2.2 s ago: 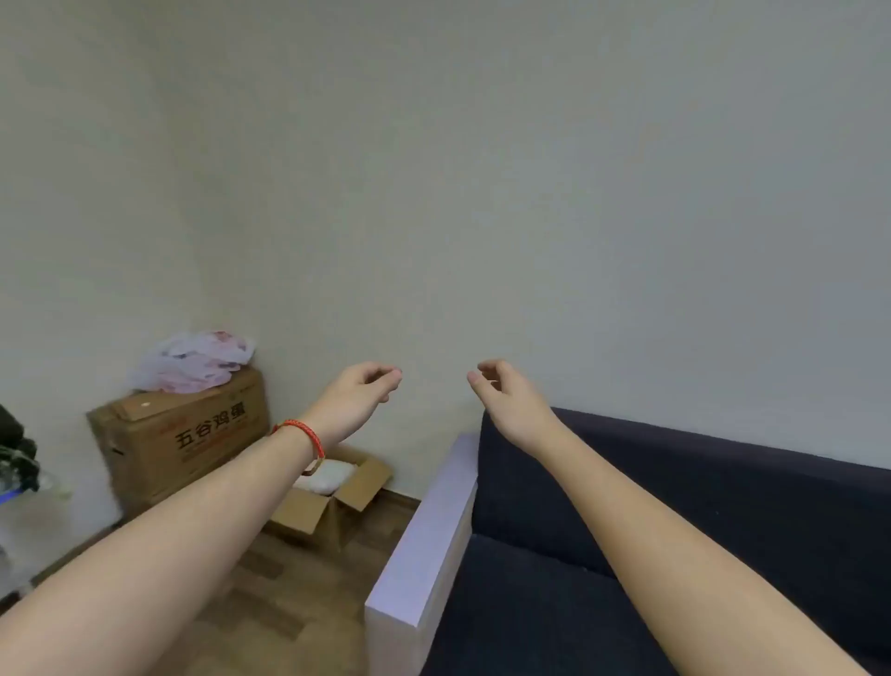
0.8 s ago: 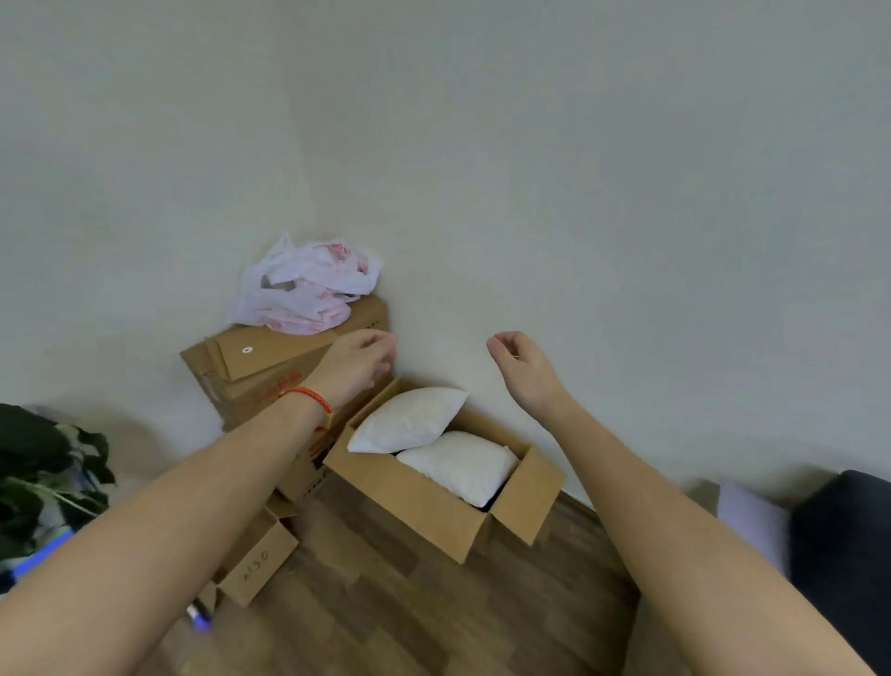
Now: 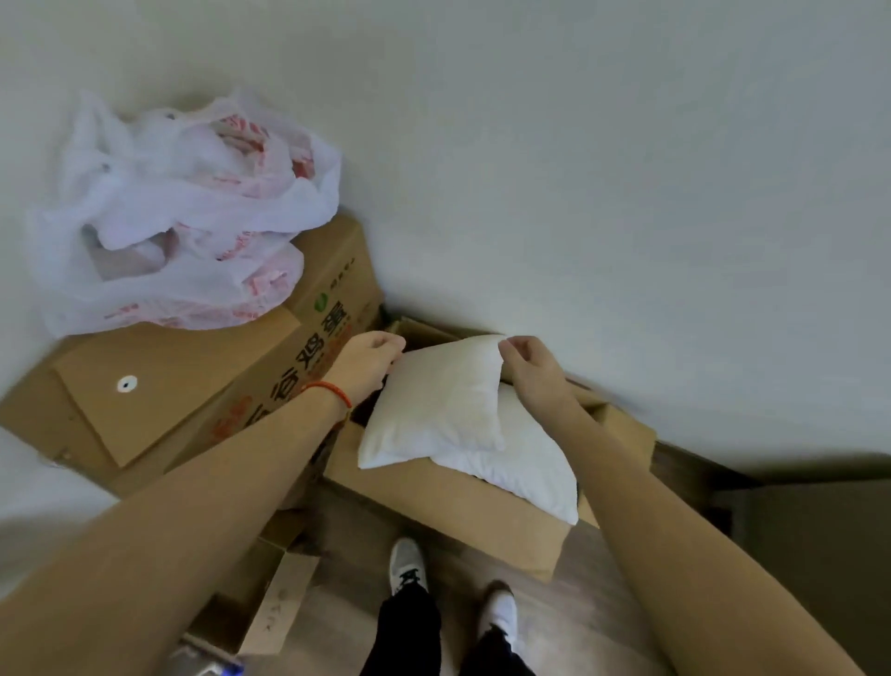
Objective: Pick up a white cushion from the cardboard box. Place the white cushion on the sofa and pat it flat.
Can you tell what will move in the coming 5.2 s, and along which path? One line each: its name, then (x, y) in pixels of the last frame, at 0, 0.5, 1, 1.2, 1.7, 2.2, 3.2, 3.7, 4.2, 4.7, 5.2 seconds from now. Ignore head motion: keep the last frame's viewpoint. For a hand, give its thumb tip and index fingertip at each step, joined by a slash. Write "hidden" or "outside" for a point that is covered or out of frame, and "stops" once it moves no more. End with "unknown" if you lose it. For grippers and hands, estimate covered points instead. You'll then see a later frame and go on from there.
white square cushion: (434, 400) (435, 402) (436, 407) (437, 408) (467, 377) (632, 392) hidden hidden hidden hidden hidden
left hand: (402, 341)/(408, 352) (407, 370)/(410, 375) (405, 368)/(395, 392) (395, 359)/(385, 385) (433, 310)/(423, 322) (590, 289)/(575, 301) unknown
right hand: (505, 342)/(505, 346) (468, 373)/(489, 380) (461, 371)/(488, 384) (463, 370)/(485, 383) (524, 366)/(536, 366) (801, 421)/(802, 406) unknown

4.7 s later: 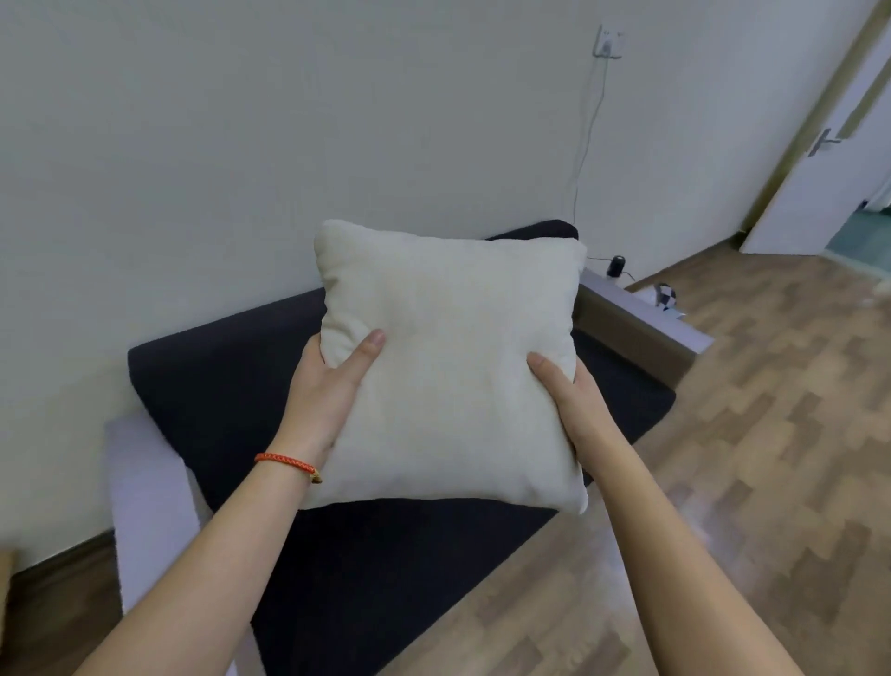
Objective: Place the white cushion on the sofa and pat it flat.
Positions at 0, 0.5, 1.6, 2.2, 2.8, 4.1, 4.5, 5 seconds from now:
white square cushion: (448, 369) (380, 334) (358, 427) (354, 418) (351, 417) (350, 425) (352, 434) (352, 434)
left hand: (383, 329)/(370, 323) (319, 314)/(299, 314) (336, 444)/(309, 442) (334, 447)/(302, 438) (362, 445)/(349, 423) (346, 448)/(323, 433) (330, 434)/(334, 440) (262, 359)/(283, 359)
right hand: (529, 351)/(533, 340) (442, 299)/(437, 295) (374, 418)/(391, 387) (372, 417)/(388, 384) (363, 443)/(358, 414) (358, 442)/(358, 412) (372, 423)/(371, 415) (330, 310)/(327, 321)

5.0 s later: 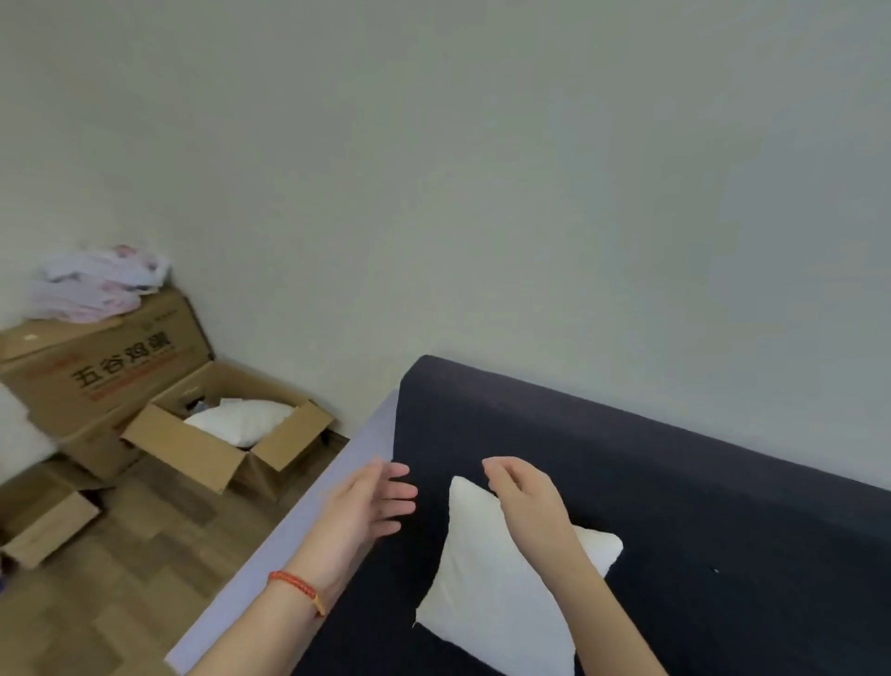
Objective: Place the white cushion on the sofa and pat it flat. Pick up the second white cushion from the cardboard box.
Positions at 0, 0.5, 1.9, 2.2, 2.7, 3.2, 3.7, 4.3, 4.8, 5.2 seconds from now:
white square cushion: (239, 421) (239, 421) (239, 421) (239, 421) (239, 421) (239, 421) (242, 423) (241, 418) (207, 364) (163, 291)
left hand: (376, 462)/(403, 476) (110, 405)/(166, 417) outside (25, 268)/(43, 280) (155, 290)/(163, 300) (224, 361)/(226, 368) (248, 393)/(247, 397) (242, 391)/(238, 402) (208, 337)/(208, 350) (159, 267)/(176, 289)
right hand: (493, 465)/(480, 475) (299, 386)/(316, 367) (13, 277)/(28, 279) (84, 271)/(99, 277) (181, 290)/(191, 295) (256, 369)/(265, 376) (275, 401)/(291, 416) (258, 392)/(276, 416) (227, 346)/(243, 356) (184, 280)/(217, 293)

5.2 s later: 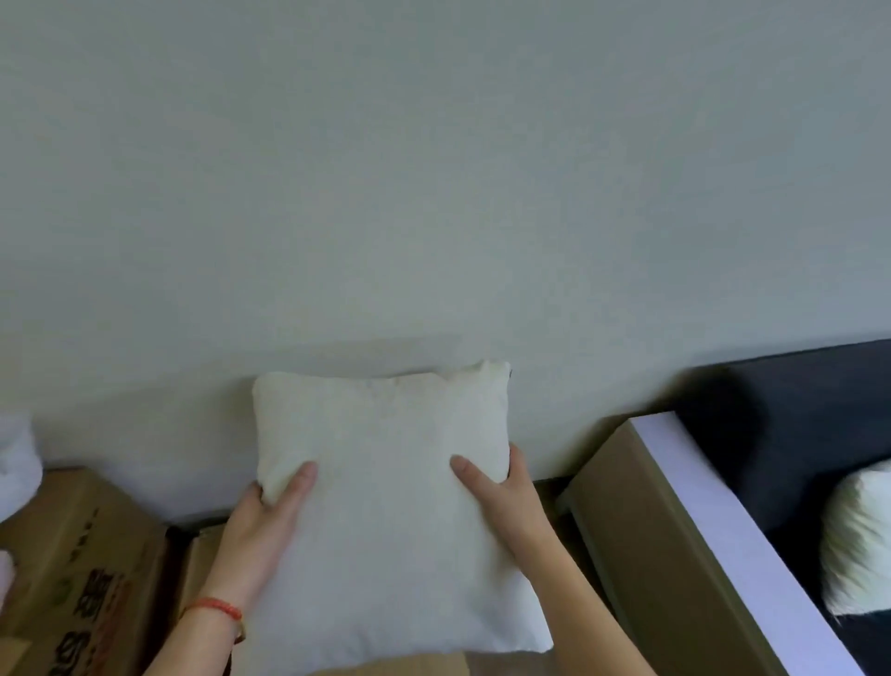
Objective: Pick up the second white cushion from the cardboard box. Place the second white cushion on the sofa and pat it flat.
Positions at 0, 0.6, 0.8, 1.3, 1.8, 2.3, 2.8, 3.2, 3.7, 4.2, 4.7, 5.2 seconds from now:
white square cushion: (387, 516) outside outside hidden hidden outside outside outside outside outside outside outside
left hand: (318, 468)/(304, 480) (470, 519)/(421, 490) (727, 665)/(538, 517) unknown
right hand: (452, 462)/(484, 441) (766, 614)/(797, 565) outside unknown

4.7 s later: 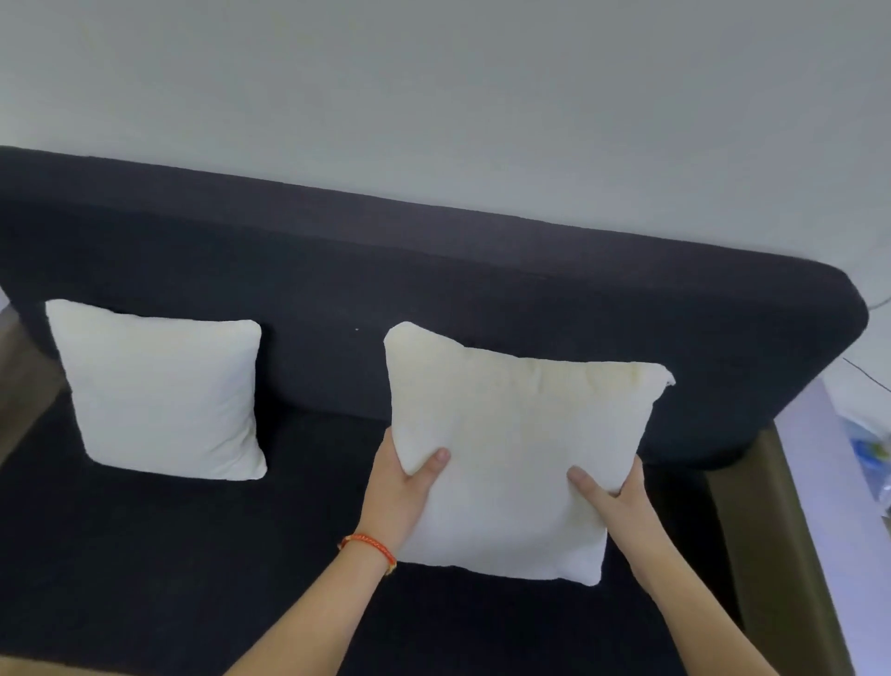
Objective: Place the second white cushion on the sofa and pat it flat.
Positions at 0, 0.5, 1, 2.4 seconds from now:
white square cushion: (515, 460) (476, 432) stops
left hand: (451, 449)/(427, 416) (423, 438)/(406, 410) (426, 451)/(401, 418) (438, 463)/(447, 419)
right hand: (565, 472)/(606, 436) (506, 445)/(539, 419) (505, 457)/(549, 432) (480, 451)/(499, 418)

